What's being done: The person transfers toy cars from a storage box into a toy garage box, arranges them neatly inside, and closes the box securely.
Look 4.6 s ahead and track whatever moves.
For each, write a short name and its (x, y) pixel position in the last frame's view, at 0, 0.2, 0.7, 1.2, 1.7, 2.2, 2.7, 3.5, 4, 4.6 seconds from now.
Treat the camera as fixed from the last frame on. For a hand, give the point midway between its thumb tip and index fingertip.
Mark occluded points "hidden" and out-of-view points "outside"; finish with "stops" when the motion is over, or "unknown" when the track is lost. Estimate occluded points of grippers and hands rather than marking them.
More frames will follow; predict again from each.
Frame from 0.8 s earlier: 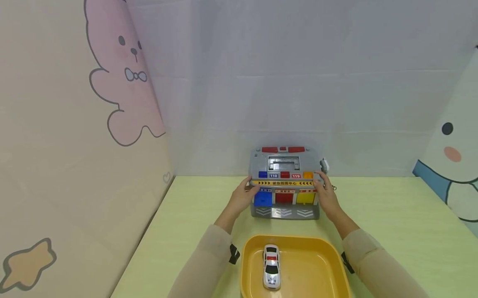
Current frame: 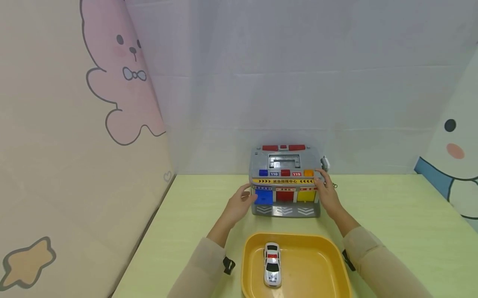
left hand: (253, 189) (254, 192) (263, 211) (268, 229) (270, 242) (270, 250) (272, 254) (272, 260) (274, 261) (280, 261)

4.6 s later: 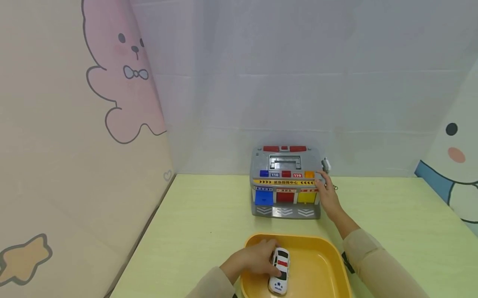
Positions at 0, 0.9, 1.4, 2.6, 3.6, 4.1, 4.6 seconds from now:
white toy police car: (279, 271) (282, 271) (283, 268) (274, 241) (265, 227) (263, 223) (262, 220)
left hand: (280, 262) (284, 263) (283, 258) (273, 231) (263, 219) (261, 214) (260, 211)

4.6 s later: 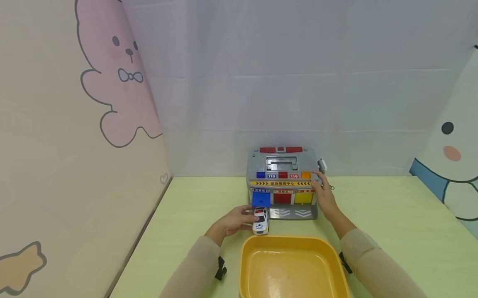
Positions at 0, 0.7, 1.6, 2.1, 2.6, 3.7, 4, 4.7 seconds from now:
white toy police car: (260, 222) (261, 220) (261, 216) (262, 214) (262, 212) hidden hidden hidden
left hand: (258, 213) (259, 210) (256, 205) (253, 204) (254, 204) (254, 203) (252, 202) (251, 198)

